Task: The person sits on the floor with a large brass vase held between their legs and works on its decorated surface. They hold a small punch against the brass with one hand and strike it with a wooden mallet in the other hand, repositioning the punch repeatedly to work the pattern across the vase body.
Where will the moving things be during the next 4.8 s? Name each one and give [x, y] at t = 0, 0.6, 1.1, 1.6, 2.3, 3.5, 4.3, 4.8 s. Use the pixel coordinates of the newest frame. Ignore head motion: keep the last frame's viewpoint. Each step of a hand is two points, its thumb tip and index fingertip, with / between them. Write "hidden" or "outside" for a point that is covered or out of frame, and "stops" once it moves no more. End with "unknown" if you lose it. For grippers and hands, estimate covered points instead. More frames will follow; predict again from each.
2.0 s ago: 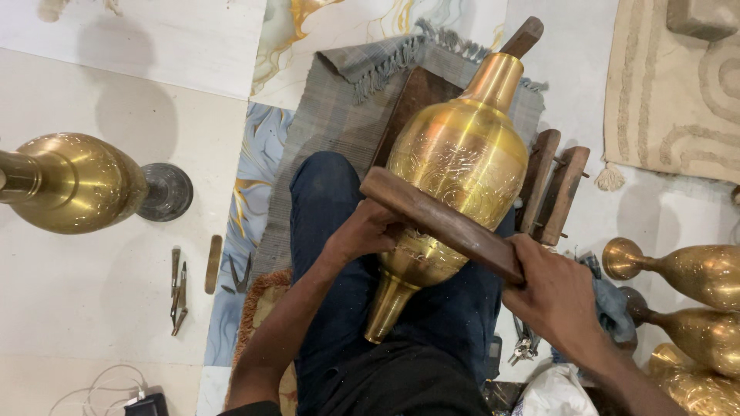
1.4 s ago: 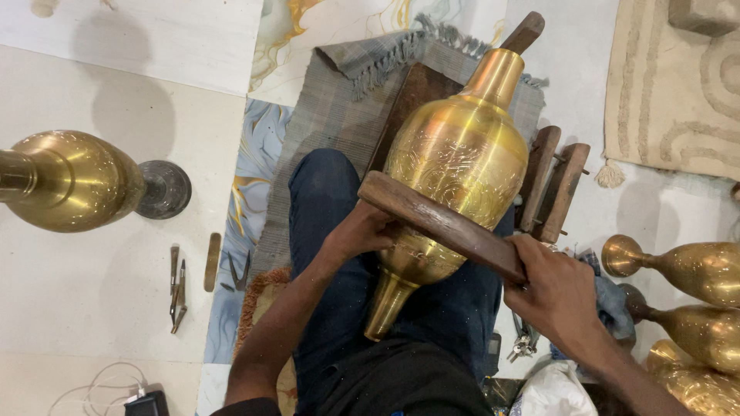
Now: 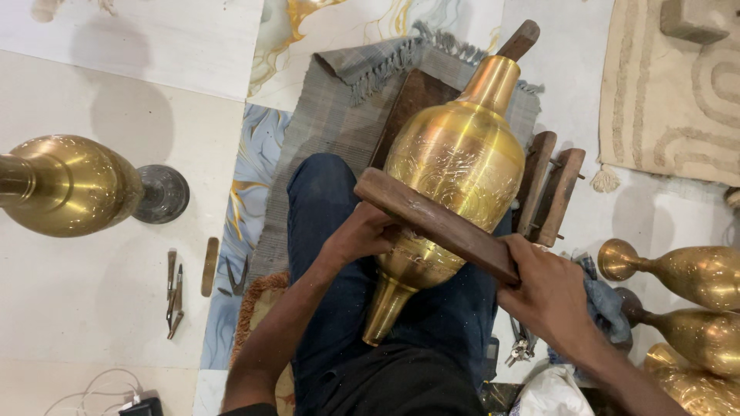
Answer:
wooden mallet: [445, 228] [475, 219] [487, 223] [500, 254] [485, 258] [464, 217] [442, 234] [444, 224]
small metal punch: [405, 217] [404, 216] [363, 203] [252, 210] [385, 206] [408, 223] [404, 225] [401, 220]
left hand: [400, 232]/[418, 222] [396, 239]/[421, 218] [388, 202]/[389, 193] [269, 218]/[254, 204] [388, 222]/[410, 205] [388, 233]/[428, 218] [385, 234]/[429, 217] [387, 233]/[417, 220]
right hand: [502, 286]/[501, 251] [503, 288]/[508, 254] [487, 271]/[502, 255] [457, 275]/[464, 271] [434, 279]/[442, 274] [477, 277]/[488, 257] [472, 281]/[482, 262] [473, 281]/[483, 264]

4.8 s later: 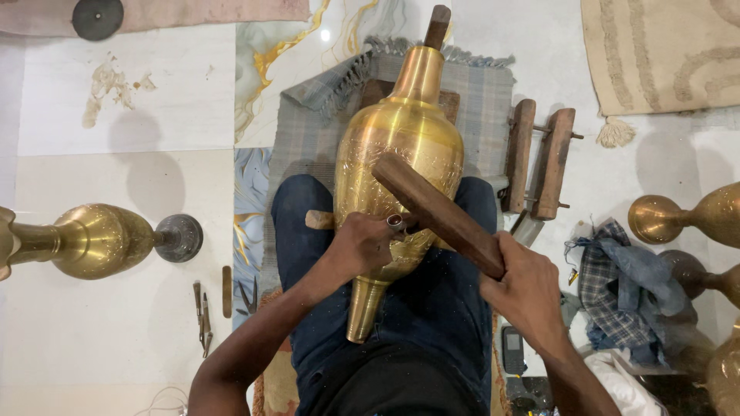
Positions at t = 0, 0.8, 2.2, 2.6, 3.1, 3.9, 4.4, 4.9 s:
wooden mallet: [444, 218] [478, 195] [504, 199] [444, 216] [438, 217] [454, 219] [447, 227] [458, 226]
right hand: [486, 271]/[492, 252] [472, 259]/[480, 246] [470, 256]/[481, 241] [470, 265]/[480, 249] [471, 262]/[478, 248] [470, 268]/[479, 251] [469, 270]/[478, 251] [466, 271]/[476, 262]

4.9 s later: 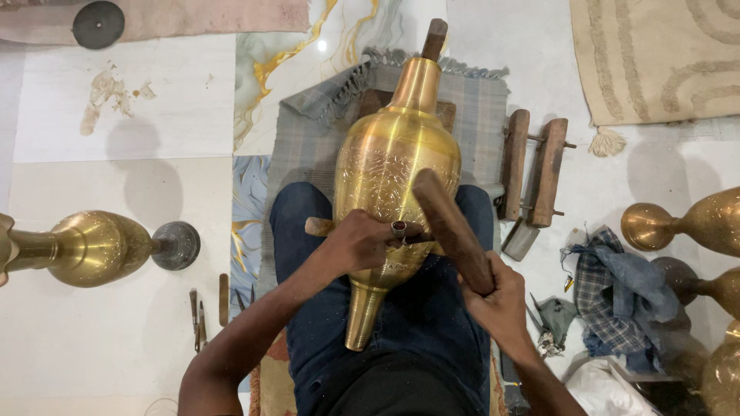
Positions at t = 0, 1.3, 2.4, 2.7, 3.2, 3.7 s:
wooden mallet: [454, 233] [462, 236] [477, 235] [446, 233] [454, 237] [486, 249]
left hand: [387, 249]/[405, 237] [384, 255]/[402, 239] [382, 248]/[423, 228] [384, 250]/[414, 232] [385, 252]/[420, 231] [387, 257]/[415, 237]
right hand: [463, 278]/[473, 269] [471, 280]/[481, 269] [469, 274]/[481, 261] [470, 284]/[482, 268] [469, 283]/[480, 268] [469, 286]/[484, 279]

